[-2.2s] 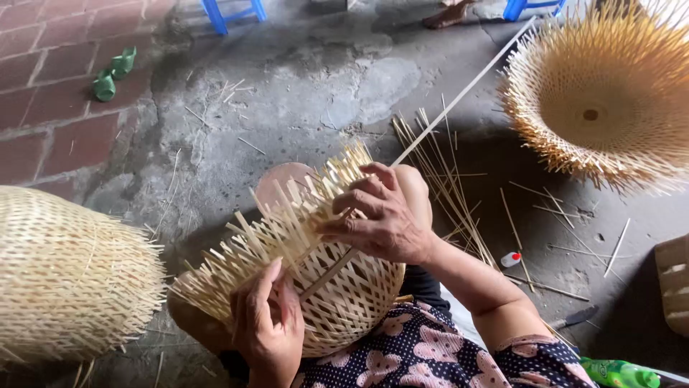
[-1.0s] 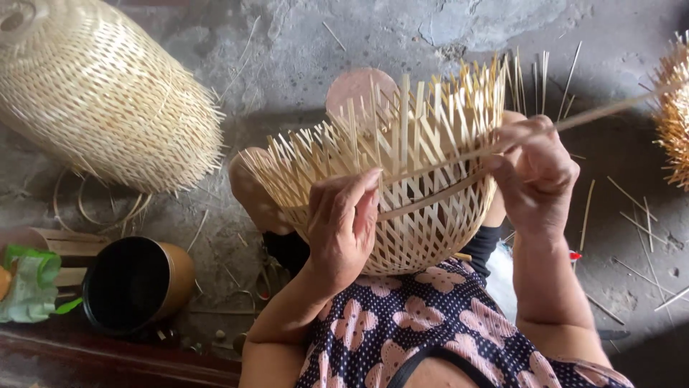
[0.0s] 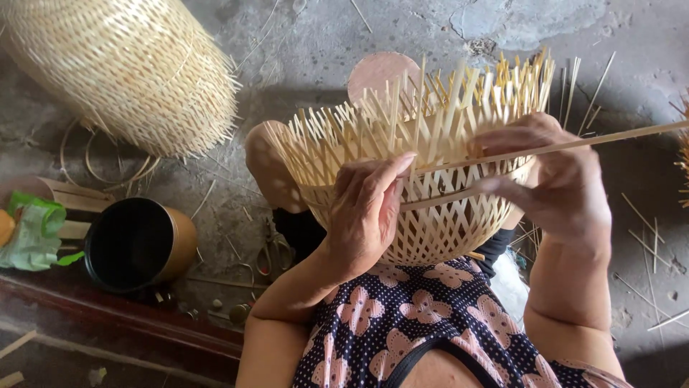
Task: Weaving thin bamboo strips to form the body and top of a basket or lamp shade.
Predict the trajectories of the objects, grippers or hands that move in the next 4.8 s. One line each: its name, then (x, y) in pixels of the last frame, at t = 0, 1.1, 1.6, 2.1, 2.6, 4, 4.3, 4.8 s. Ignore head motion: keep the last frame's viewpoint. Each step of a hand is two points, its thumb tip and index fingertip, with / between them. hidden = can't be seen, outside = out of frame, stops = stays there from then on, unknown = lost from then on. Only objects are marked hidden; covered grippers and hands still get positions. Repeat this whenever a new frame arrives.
bowl-shaped open-weave bamboo basket: (415, 172) (417, 171) (410, 171) (424, 165) (436, 164) (420, 174) stops
long thin bamboo strip: (554, 149) (569, 162) (558, 137) (614, 86) (605, 100) (601, 124) (599, 134) (593, 134)
left hand: (403, 181)/(402, 153) (409, 181)/(402, 156) (411, 181)/(405, 156) (405, 175)/(403, 156) (415, 177)/(414, 170) (418, 183)/(412, 175) (418, 189)/(415, 180) (417, 189)/(415, 180)
right hand: (473, 174)/(474, 151) (426, 152)/(455, 137) (479, 195)/(491, 189) (459, 154)/(477, 144) (460, 166)/(484, 155) (433, 177)/(449, 153) (430, 173)/(433, 143) (428, 167)/(436, 152)

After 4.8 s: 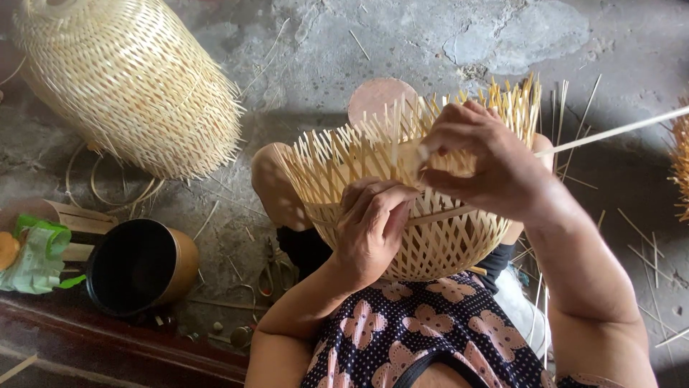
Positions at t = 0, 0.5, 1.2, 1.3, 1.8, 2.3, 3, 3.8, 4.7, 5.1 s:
bowl-shaped open-weave bamboo basket: (416, 185) (415, 186) (412, 187) (411, 189) (400, 194) (415, 182) (425, 187) (420, 190) (403, 176) (409, 167)
long thin bamboo strip: (571, 144) (561, 153) (554, 152) (552, 147) (529, 160) (602, 116) (628, 131) (598, 131) (596, 123) (585, 173)
left hand: (411, 198)/(409, 189) (402, 201)/(370, 173) (401, 193)/(379, 168) (399, 194)/(374, 160) (370, 202)/(329, 180) (377, 208)/(362, 183) (379, 205)/(378, 194) (376, 211)/(368, 190) (303, 165)/(290, 140) (318, 167)/(305, 150)
right hand: (421, 177)/(428, 163) (415, 178)/(422, 155) (409, 180)/(411, 154) (405, 186)/(405, 167) (397, 190)/(405, 162) (386, 182)/(389, 163) (376, 180)/(377, 162) (373, 191)/(368, 166) (542, 137)/(528, 115) (554, 141)/(546, 115)

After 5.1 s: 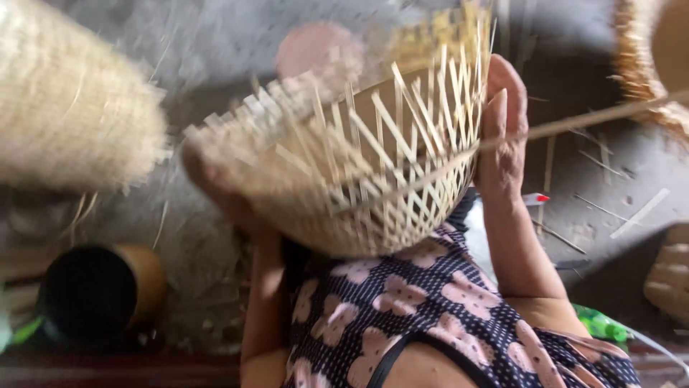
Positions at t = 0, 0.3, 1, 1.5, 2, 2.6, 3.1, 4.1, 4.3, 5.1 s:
bowl-shaped open-weave bamboo basket: (355, 156) (366, 167) (366, 183) (368, 188) (385, 180) (374, 186) (366, 187) stops
long thin bamboo strip: (538, 131) (491, 143) (526, 162) (522, 155) (599, 132) (529, 147) (509, 162) (509, 202) (506, 187) (514, 101)
left hand: (255, 176)/(236, 159) (222, 209)/(212, 201) (349, 204)/(350, 186) (352, 204)/(329, 171) (358, 193)/(316, 124) (369, 187)/(359, 179) (373, 194)/(339, 173) (360, 204)/(338, 200) (355, 206)/(336, 203) (356, 209)/(339, 199)
right hand: (503, 102)/(490, 69) (501, 112)/(494, 82) (363, 183)/(371, 134) (373, 196)/(374, 170) (382, 197)/(370, 166) (396, 183)/(400, 176) (384, 170)/(379, 147) (356, 213)/(350, 188) (376, 206)/(382, 197) (396, 184)/(397, 166)

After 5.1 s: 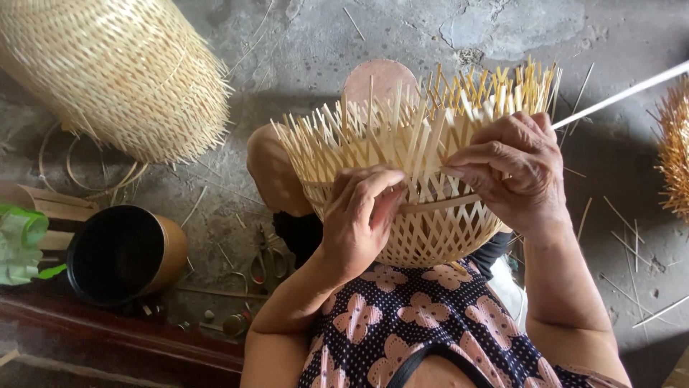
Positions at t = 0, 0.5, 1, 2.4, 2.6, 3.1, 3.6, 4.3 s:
long thin bamboo strip: (576, 116) (561, 148) (648, 137) (645, 161) (630, 166) (606, 213) (580, 186) (575, 189)
left hand: (404, 192)/(396, 173) (401, 187)/(396, 168) (410, 187)/(402, 150) (408, 189)/(411, 167) (410, 188)/(411, 142) (414, 192)/(434, 181) (435, 186)/(438, 158) (431, 202)/(403, 139)
right hand: (447, 177)/(452, 160) (471, 204)/(492, 193) (501, 157)/(518, 132) (430, 190)/(429, 173) (430, 193)/(428, 157) (452, 190)/(463, 180) (466, 171)/(472, 168) (482, 171)/(480, 172)

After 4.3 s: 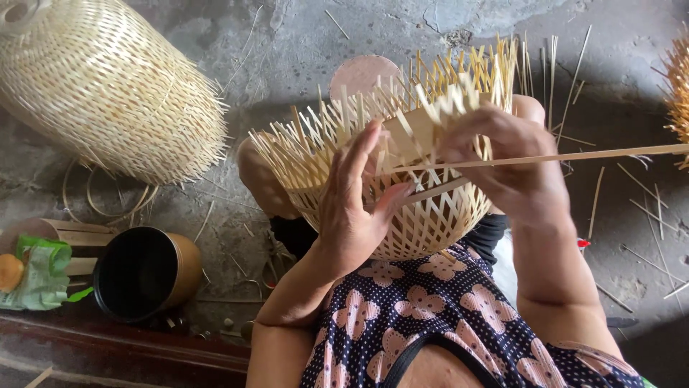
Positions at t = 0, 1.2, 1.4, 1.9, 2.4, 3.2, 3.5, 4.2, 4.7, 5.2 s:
bowl-shaped open-weave bamboo basket: (393, 167) (397, 163) (405, 160) (403, 163) (404, 164) (395, 144) (391, 175) (408, 168) (392, 175) (388, 182)
long thin bamboo strip: (544, 158) (541, 79) (548, 75) (589, 97) (634, 89) (559, 90) (572, 109) (575, 108) (564, 118) (537, 122)
left hand: (413, 188)/(369, 130) (383, 187)/(353, 160) (384, 181)/(359, 163) (379, 182)/(366, 164) (377, 185)/(363, 167) (369, 170)/(341, 146) (390, 184)/(368, 158) (382, 180)/(374, 178) (376, 183)/(364, 161) (371, 184)/(359, 179)
right hand: (451, 151)/(450, 153) (447, 142)/(474, 143) (452, 146)/(474, 141) (454, 153)/(471, 142) (462, 154)/(482, 138) (377, 149)/(387, 115) (414, 179)/(418, 162) (386, 163)/(388, 146) (396, 180)/(389, 163) (381, 180)/(384, 161)

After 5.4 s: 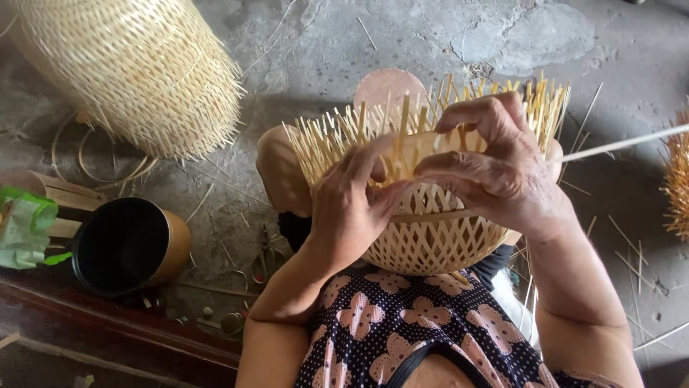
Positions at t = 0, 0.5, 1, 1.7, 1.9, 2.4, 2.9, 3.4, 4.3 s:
bowl-shaped open-weave bamboo basket: (424, 181) (431, 181) (417, 182) (427, 180) (425, 170) (427, 182) (422, 185) (424, 165) (442, 167)
long thin bamboo strip: (581, 154) (590, 159) (562, 153) (630, 136) (567, 124) (574, 117) (594, 141) (606, 137) (611, 151)
left hand: (409, 180)/(383, 139) (409, 192)/(399, 186) (395, 189)/(383, 174) (394, 186)/(390, 180) (386, 184)/(384, 178) (370, 110)/(339, 24) (314, 160)/(302, 147) (281, 145)/(271, 128) (404, 186)/(402, 157)
right hand: (426, 188)/(418, 169) (409, 174)/(420, 156) (405, 189)/(409, 170) (495, 168)/(521, 165) (504, 152)/(526, 151) (503, 158)/(525, 156) (487, 170)/(508, 171) (579, 151)/(567, 130) (514, 164)/(527, 161)

